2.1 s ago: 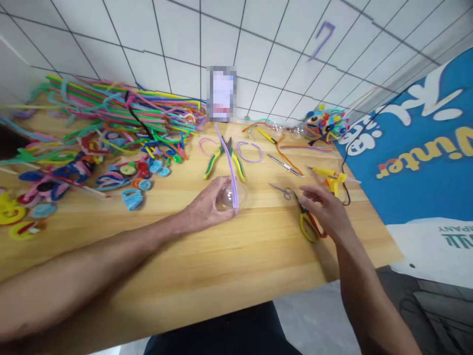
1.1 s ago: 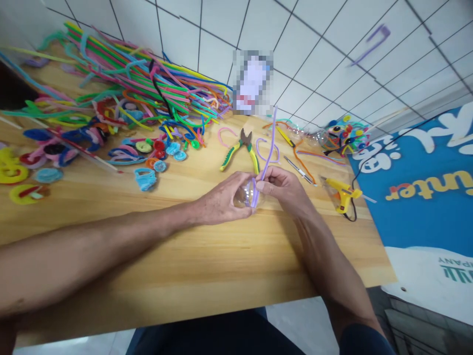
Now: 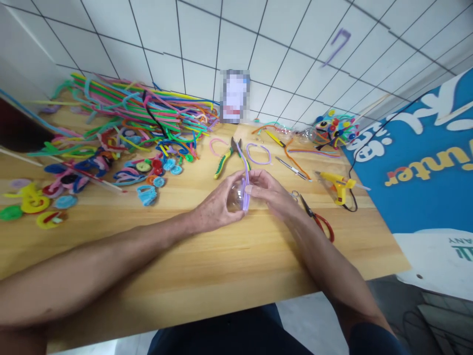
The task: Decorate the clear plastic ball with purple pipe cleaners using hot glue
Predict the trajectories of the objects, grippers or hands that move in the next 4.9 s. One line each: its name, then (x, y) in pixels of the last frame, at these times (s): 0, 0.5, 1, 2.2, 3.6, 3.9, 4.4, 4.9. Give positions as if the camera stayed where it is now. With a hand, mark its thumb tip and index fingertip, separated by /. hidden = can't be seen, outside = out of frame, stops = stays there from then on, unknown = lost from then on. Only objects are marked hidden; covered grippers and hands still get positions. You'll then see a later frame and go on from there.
left hand: (245, 212)/(247, 171) (244, 212)/(254, 182) (245, 210)/(251, 181) (244, 203)/(248, 179) (243, 197)/(246, 180) stops
right hand: (241, 190)/(246, 178) (244, 191)/(246, 175) (248, 196)/(243, 190) (248, 208)/(241, 184) (245, 204)/(241, 185) (244, 204)/(240, 184) (244, 204)/(241, 185) (242, 208)/(240, 184)

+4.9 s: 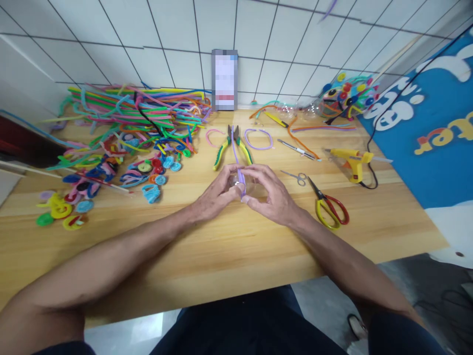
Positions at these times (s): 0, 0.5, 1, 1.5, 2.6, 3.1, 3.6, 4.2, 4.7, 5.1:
left hand: (244, 186)/(245, 171) (245, 188)/(245, 170) (244, 187)/(245, 170) (246, 192)/(245, 169) (245, 185)/(244, 171) (243, 182)/(245, 171) (246, 195)/(247, 172) (249, 200)/(248, 172) (245, 206)/(252, 174) (244, 204)/(253, 175)
right hand: (243, 197)/(237, 173) (246, 200)/(237, 173) (247, 197)/(237, 174) (244, 197)/(237, 174) (243, 198)/(236, 176) (244, 197)/(237, 176) (245, 197)/(238, 175) (247, 194)/(241, 178) (251, 187)/(251, 172) (247, 191)/(248, 174)

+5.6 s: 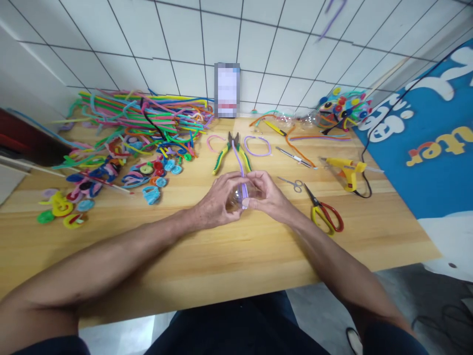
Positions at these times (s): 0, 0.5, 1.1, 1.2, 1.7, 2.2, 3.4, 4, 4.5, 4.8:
left hand: (240, 207)/(250, 181) (241, 206)/(250, 174) (236, 196)/(249, 170) (237, 195)/(251, 171) (240, 190)/(243, 171) (243, 200)/(248, 174) (240, 196)/(249, 175) (244, 197)/(249, 175) (244, 200)/(250, 175) (245, 204)/(248, 177)

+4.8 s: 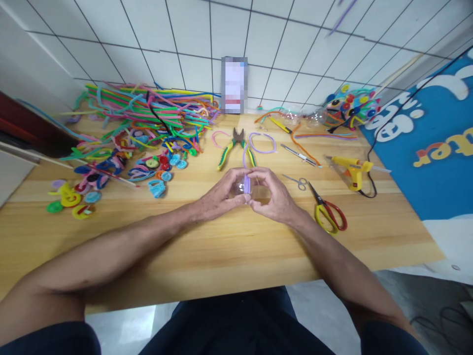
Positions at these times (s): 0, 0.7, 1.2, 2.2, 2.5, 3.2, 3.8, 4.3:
purple pipe cleaner: (246, 174) (246, 178) (246, 174) (255, 169) (258, 166) (253, 163) stops
yellow hot glue gun: (354, 168) (354, 168) (354, 168) hidden hidden (291, 169) (287, 172) (288, 173)

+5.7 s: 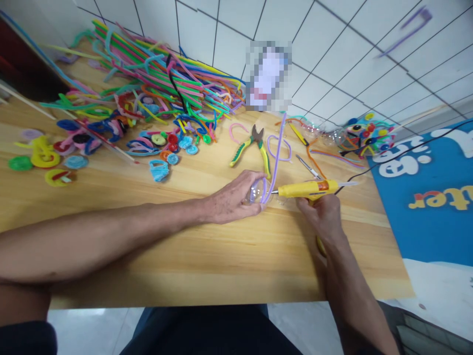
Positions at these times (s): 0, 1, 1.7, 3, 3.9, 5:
yellow hot glue gun: (308, 189) (309, 190) (309, 189) hidden (356, 191) (356, 191)

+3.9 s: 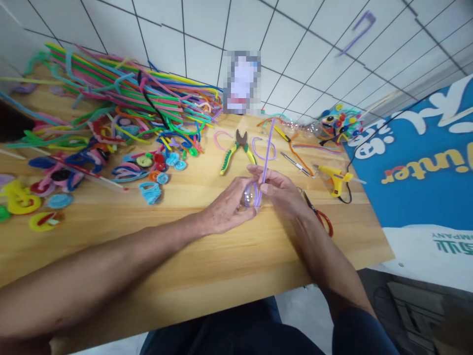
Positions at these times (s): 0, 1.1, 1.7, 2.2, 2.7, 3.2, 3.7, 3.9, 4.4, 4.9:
clear plastic ball: (251, 195) (249, 196) (250, 196) (250, 195) (245, 186) (243, 186) (250, 188) (248, 186) (243, 185) (243, 183)
purple pipe cleaner: (265, 172) (261, 177) (261, 177) (256, 178) (238, 172) (235, 170) (244, 170) (244, 171) (240, 168) (238, 173)
left hand: (256, 210)/(261, 183) (254, 212)/(261, 182) (253, 211)/(258, 182) (254, 205)/(256, 183) (244, 184)/(240, 170) (241, 186)/(238, 172) (252, 182)/(241, 172) (254, 181)/(243, 171) (248, 188)/(240, 170) (240, 169)/(235, 167)
right hand: (258, 187)/(256, 183) (257, 191)/(258, 186) (256, 191)/(257, 183) (255, 190)/(255, 177) (252, 202)/(254, 180) (246, 201)/(251, 178) (251, 198)/(251, 181) (251, 197)/(252, 179) (251, 199)/(256, 177) (255, 201)/(251, 197)

